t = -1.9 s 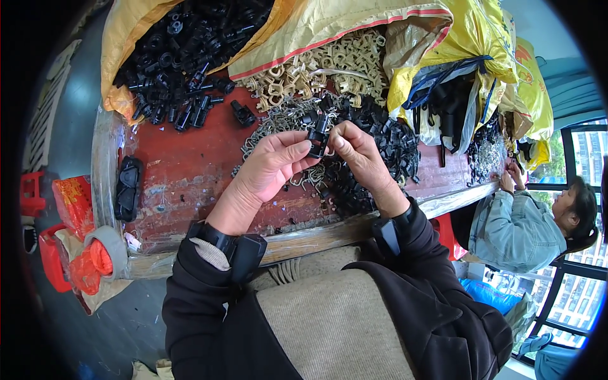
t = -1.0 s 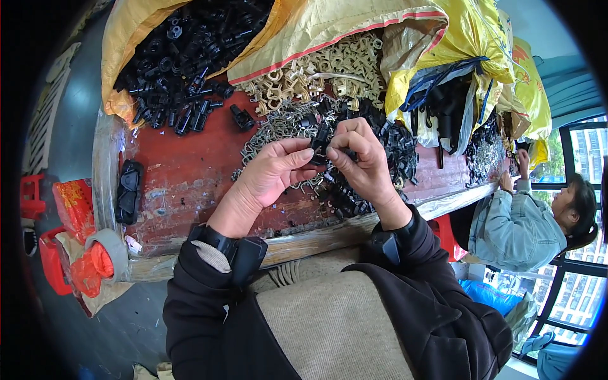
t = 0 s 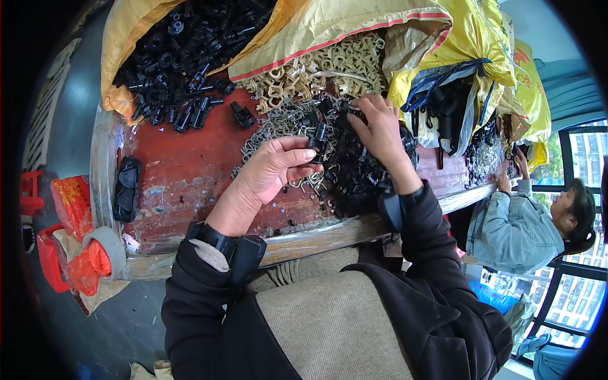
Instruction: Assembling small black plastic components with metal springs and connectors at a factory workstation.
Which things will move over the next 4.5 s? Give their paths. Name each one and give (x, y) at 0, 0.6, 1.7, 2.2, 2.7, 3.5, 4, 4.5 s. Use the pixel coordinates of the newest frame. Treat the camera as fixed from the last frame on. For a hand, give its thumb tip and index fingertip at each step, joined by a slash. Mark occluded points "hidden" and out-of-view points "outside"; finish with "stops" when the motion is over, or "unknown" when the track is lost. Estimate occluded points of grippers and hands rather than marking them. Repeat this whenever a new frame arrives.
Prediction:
black plastic cylindrical core: (319, 141) (317, 138) (322, 160) (318, 150) (312, 141) (323, 145) (321, 160) (316, 149)
beige plastic ring clip: hidden (337, 157) (328, 155) (319, 154) (313, 144) (321, 149) (316, 150) (311, 152)
small black plastic button: hidden hidden hidden (347, 146) (340, 151) (327, 137) (324, 141) (322, 144)
right hand: (353, 118)/(359, 110) (334, 164)/(333, 156) (332, 153)/(329, 144) (348, 152)/(351, 142) (337, 158)/(338, 149) (328, 154)/(322, 171) (318, 167)/(330, 143) (403, 126)/(413, 114)

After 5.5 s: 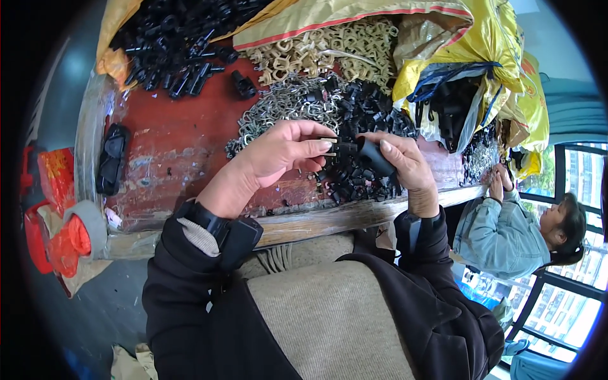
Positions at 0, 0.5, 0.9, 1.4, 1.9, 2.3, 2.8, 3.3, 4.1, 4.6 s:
black plastic cylindrical core: (243, 85) (243, 85) (243, 85) (243, 85) (243, 85) (242, 85) (241, 86) (250, 71) (264, 68) (270, 76)
black handle with wrist strap: (376, 157) (360, 158) (352, 159) (339, 159) (341, 169) (435, 195) hidden hidden hidden hidden
left hand: (328, 142)/(334, 137) (332, 153)/(336, 144) (328, 144)/(331, 137) (325, 136)/(328, 132) (335, 141)/(333, 131) (266, 74)/(257, 68) (250, 90)/(244, 70) (235, 61)/(252, 58) (249, 65)/(269, 62) (277, 84)/(279, 84)
right hand: (383, 142)/(365, 137) (376, 124)/(349, 127) (377, 131)/(348, 134) (370, 135)/(337, 130) (353, 197)/(325, 124) (453, 195)/(432, 169) (407, 238)/(409, 236) (346, 176)/(346, 170) (304, 157)/(307, 151) (305, 154)/(310, 152)

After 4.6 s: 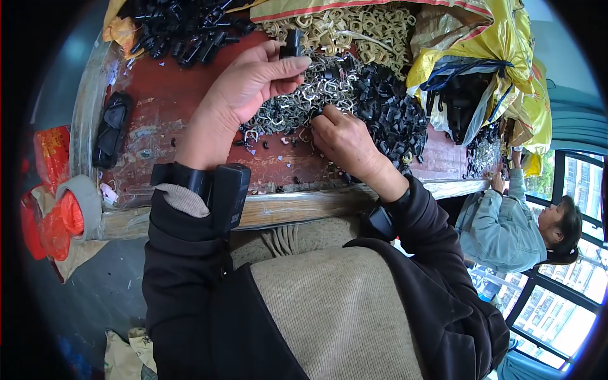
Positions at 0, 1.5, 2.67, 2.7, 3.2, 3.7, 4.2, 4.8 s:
black plastic cylindrical core: (292, 47) (311, 93) (302, 97) (301, 94) (299, 95) (313, 99) (350, 125) (350, 137)
left hand: (299, 56)/(299, 57) (332, 106)/(329, 104) (320, 105)/(314, 108) (319, 104)/(313, 107) (319, 102)/(316, 103) (330, 108)/(328, 108) (337, 112)/(349, 121) (344, 135)/(351, 139)
right hand: (317, 132)/(323, 130) (343, 106)/(337, 109) (328, 112)/(330, 111) (328, 110)/(331, 108) (328, 110)/(330, 111) (347, 113)/(351, 112) (364, 128)/(368, 127) (350, 147)/(355, 144)

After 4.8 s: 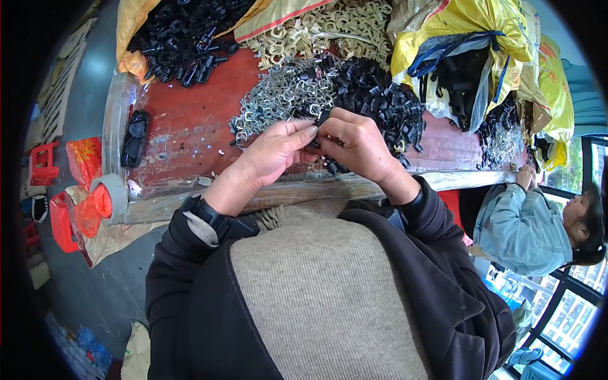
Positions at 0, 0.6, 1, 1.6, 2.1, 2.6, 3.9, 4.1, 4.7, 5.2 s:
black plastic cylindrical core: (320, 128) (307, 100) (301, 93) (307, 100) (301, 90) (304, 93) (309, 103) (309, 104) (310, 108) (309, 109)
left hand: (314, 127)/(326, 131) (298, 98)/(311, 101) (287, 92)/(300, 94) (293, 99)/(306, 100) (288, 94)/(301, 90) (288, 97)/(301, 94) (295, 102)/(304, 103) (296, 104)/(304, 107) (296, 106)/(303, 109) (298, 109)/(308, 113)
right hand: (325, 138)/(327, 134) (348, 106)/(350, 97) (332, 105)/(332, 99) (334, 98)/(323, 103) (317, 103)/(312, 98) (320, 102)/(319, 106) (313, 101)/(320, 106) (311, 103)/(319, 105) (316, 105)/(318, 110) (315, 116)/(320, 115)

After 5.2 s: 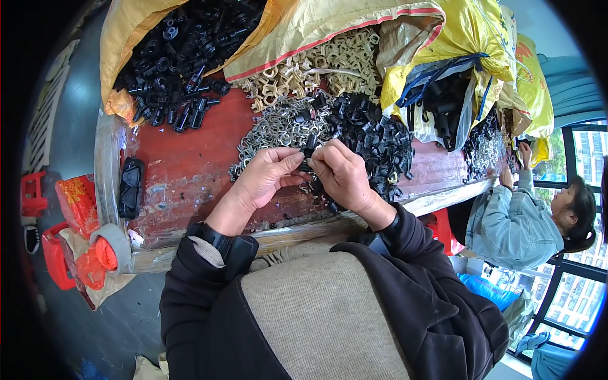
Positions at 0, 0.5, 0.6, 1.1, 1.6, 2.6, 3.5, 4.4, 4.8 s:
black plastic cylindrical core: (308, 154) (312, 154) (312, 154) (312, 153) (310, 153) (308, 153) (309, 152) (308, 143) (303, 135)
left hand: (298, 155)/(306, 157) (301, 156)/(311, 154) (301, 157)/(310, 155) (299, 156)/(306, 157) (301, 155)/(307, 154) (296, 150)/(304, 153) (299, 155)/(305, 156) (296, 147)/(305, 143) (291, 140)/(302, 137)
right hand: (314, 160)/(319, 160) (312, 167)/(318, 167) (311, 169)/(316, 169) (312, 170)/(311, 166) (316, 173)/(311, 165) (316, 162)/(319, 160) (315, 164)/(315, 161) (308, 157)/(315, 143) (315, 113)/(317, 115)

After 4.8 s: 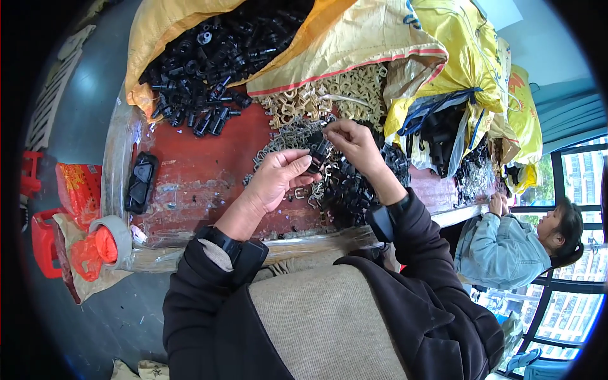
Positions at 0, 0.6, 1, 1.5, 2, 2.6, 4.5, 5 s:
black plastic cylindrical core: (317, 154) (318, 149) (320, 169) (351, 196) (348, 194) (349, 191) hidden (348, 186)
beige plastic ring clip: hidden (350, 128) (367, 187) hidden hidden (361, 190) hidden (347, 191)
left hand: (306, 158)/(316, 156) (307, 154)/(315, 153) (314, 169)/(321, 168) (343, 194)/(350, 192) (340, 193)/(348, 189) (340, 184)/(348, 183) unknown
right hand: (328, 136)/(330, 137) (343, 135)/(349, 129) (365, 192)/(367, 183) (355, 209)/(355, 197) (351, 207)/(354, 184) (359, 202)/(362, 186) (387, 178)/(384, 176) (380, 183)/(376, 182)

